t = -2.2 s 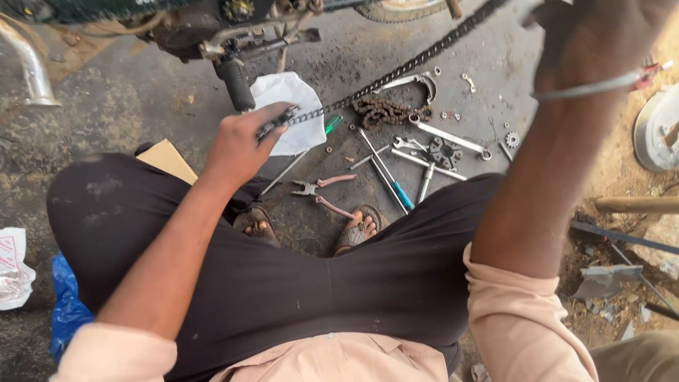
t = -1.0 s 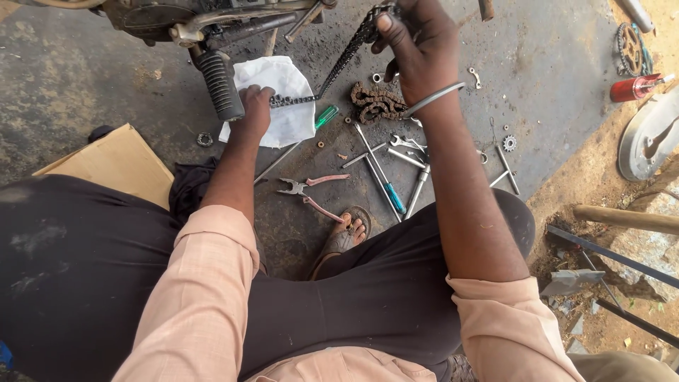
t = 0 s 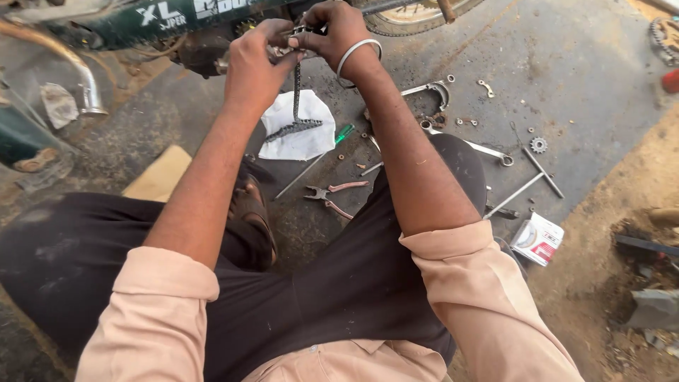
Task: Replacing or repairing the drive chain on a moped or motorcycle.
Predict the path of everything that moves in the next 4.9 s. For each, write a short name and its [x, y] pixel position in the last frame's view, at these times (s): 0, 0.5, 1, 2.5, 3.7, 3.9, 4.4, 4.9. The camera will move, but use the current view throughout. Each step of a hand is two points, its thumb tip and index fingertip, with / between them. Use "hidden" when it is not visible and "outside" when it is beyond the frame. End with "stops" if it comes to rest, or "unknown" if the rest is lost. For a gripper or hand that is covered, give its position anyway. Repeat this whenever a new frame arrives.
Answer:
dark steel drive chain: [297, 93] [314, 89] [305, 96] [269, 122] [264, 120] [262, 119] [305, 80] [262, 119]
left hand: [301, 58]/[288, 28] [315, 60]/[306, 47] [295, 52]/[291, 51] [294, 56]/[298, 60] [298, 54]/[294, 47] [293, 52]/[290, 49] [292, 56]/[295, 60] [298, 57]/[300, 56]
right hand: [292, 43]/[311, 28] [329, 63]/[335, 46] [311, 36]/[310, 37] [299, 29]/[307, 22] [286, 30]/[282, 24] [286, 32]/[282, 25] [286, 32]/[293, 28] [279, 30]/[281, 29]

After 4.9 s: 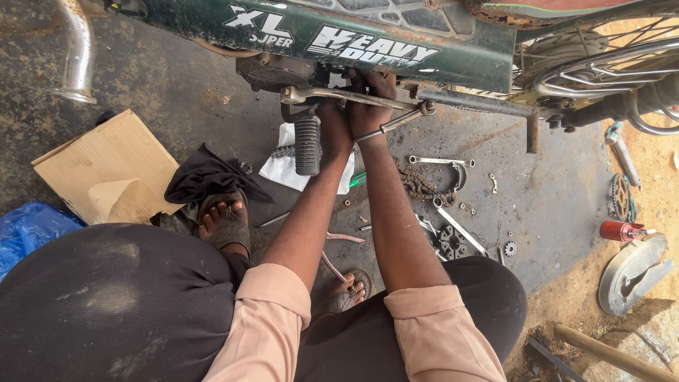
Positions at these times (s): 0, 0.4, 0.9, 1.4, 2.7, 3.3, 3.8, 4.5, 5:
left hand: [350, 99]/[350, 97] [352, 99]/[333, 86] [354, 100]/[320, 74] [350, 99]/[324, 75] [349, 99]/[343, 82] [352, 101]/[336, 80] [348, 100]/[339, 92] [335, 95]/[328, 82] [336, 97]/[323, 84]
right hand: [352, 74]/[355, 73] [355, 87]/[362, 80] [353, 90]/[362, 80] [361, 86]/[371, 75] [365, 80]/[372, 79] [368, 76]/[375, 69] [365, 82]/[374, 82] [366, 87]/[368, 78] [360, 90]/[362, 78]

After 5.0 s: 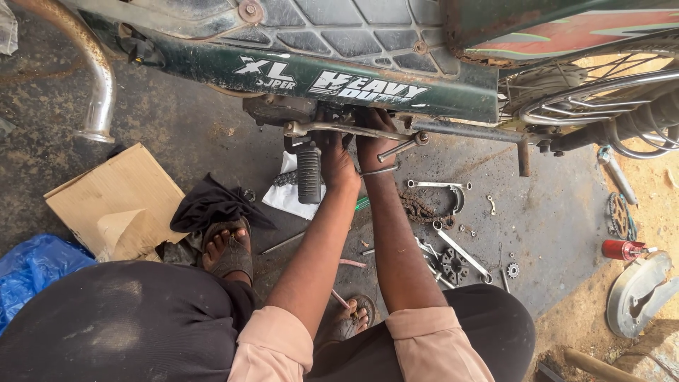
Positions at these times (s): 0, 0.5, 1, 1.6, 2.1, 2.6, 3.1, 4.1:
dark steel drive chain: [286, 178] [283, 180] [286, 189] [284, 188] [283, 184] [284, 189] [350, 180] [345, 176]
left hand: [335, 123]/[322, 111] [340, 130]/[323, 113] [343, 136]/[323, 121] [340, 136]/[322, 124] [336, 133]/[332, 123] [337, 135]/[319, 118] [334, 135]/[316, 116] [336, 137]/[314, 119]
right hand: [358, 116]/[359, 106] [358, 127]/[358, 116] [353, 138]/[360, 117] [354, 140]/[354, 117] [356, 134]/[361, 122] [364, 138]/[367, 123] [355, 141]/[366, 127] [339, 180]/[347, 167]

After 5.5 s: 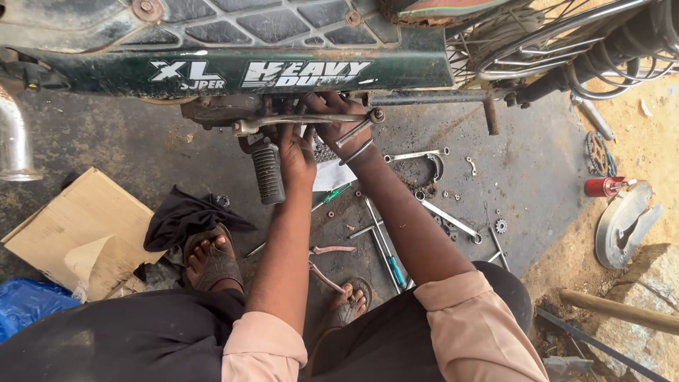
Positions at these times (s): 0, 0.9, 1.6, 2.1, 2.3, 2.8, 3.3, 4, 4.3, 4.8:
left hand: [290, 120]/[286, 107] [292, 118]/[281, 101] [294, 114]/[272, 98] [293, 112]/[272, 96] [297, 114]/[269, 98] [299, 113]/[267, 98] stops
right hand: [313, 114]/[302, 87] [314, 109]/[319, 86] [316, 109]/[321, 96] [357, 121]/[359, 117] [347, 126]/[351, 119] [335, 130]/[342, 127] [357, 117]/[350, 100] [353, 120]/[354, 115] [371, 107]/[374, 108] [346, 122]/[344, 115]

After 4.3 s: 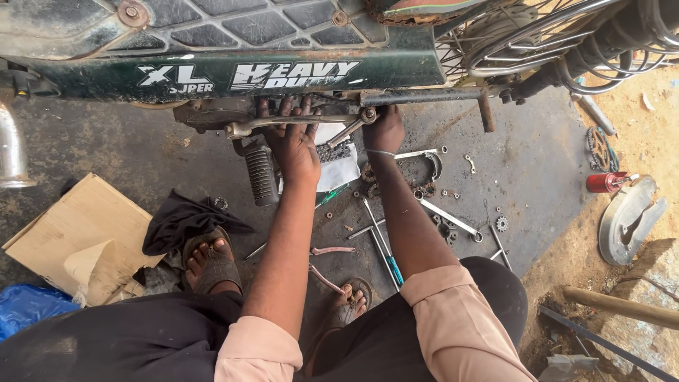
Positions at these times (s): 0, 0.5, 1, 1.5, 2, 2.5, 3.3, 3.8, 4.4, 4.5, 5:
dark steel drive chain: [333, 152] [329, 151] [325, 145] [333, 145] [312, 144] [310, 139] [307, 149] [302, 137] [285, 169] stops
left hand: [298, 114]/[263, 101] [301, 113]/[264, 100] [300, 113]/[262, 99] [294, 111]/[260, 100] [300, 113]/[269, 98] [297, 115]/[269, 97] [295, 116]/[279, 96] [286, 117]/[275, 103] [297, 113]/[299, 112] [295, 116]/[301, 115] [300, 115]/[299, 109]
right hand: [371, 108]/[375, 108] [346, 123]/[344, 116] [324, 157]/[326, 153] [294, 187]/[299, 182] [312, 115]/[310, 94] [308, 110]/[304, 89] [300, 111]/[299, 87] [296, 113]/[291, 91] [307, 115]/[293, 91] [305, 117]/[291, 91] [304, 114]/[300, 96]

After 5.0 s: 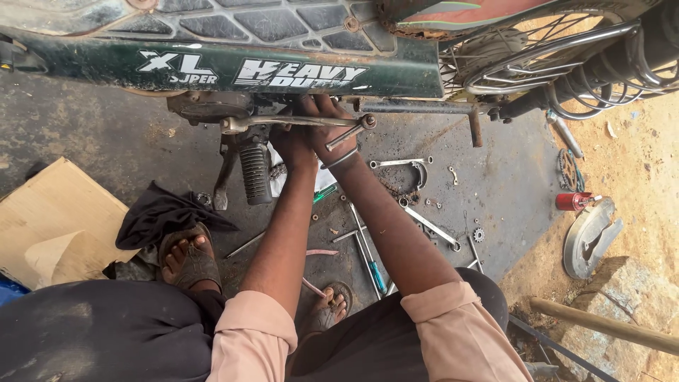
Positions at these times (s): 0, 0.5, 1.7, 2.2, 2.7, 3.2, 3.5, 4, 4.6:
dark steel drive chain: [278, 171] [277, 170] [304, 137] [296, 139] [306, 141] hidden hidden hidden hidden
left hand: [296, 116]/[296, 110] [288, 119]/[291, 112] [293, 111]/[288, 112] [299, 120]/[296, 118] [297, 117]/[292, 113] [309, 121]/[295, 112] [302, 115]/[290, 110] [300, 119]/[294, 112] [294, 114]/[284, 110]
right hand: [303, 114]/[299, 95] [298, 112]/[298, 93] [294, 86]/[292, 90] [291, 83]/[287, 92] [300, 79]/[298, 91] [289, 83]/[314, 79] [289, 85]/[305, 82] [289, 79]/[306, 78] [297, 81]/[299, 83]

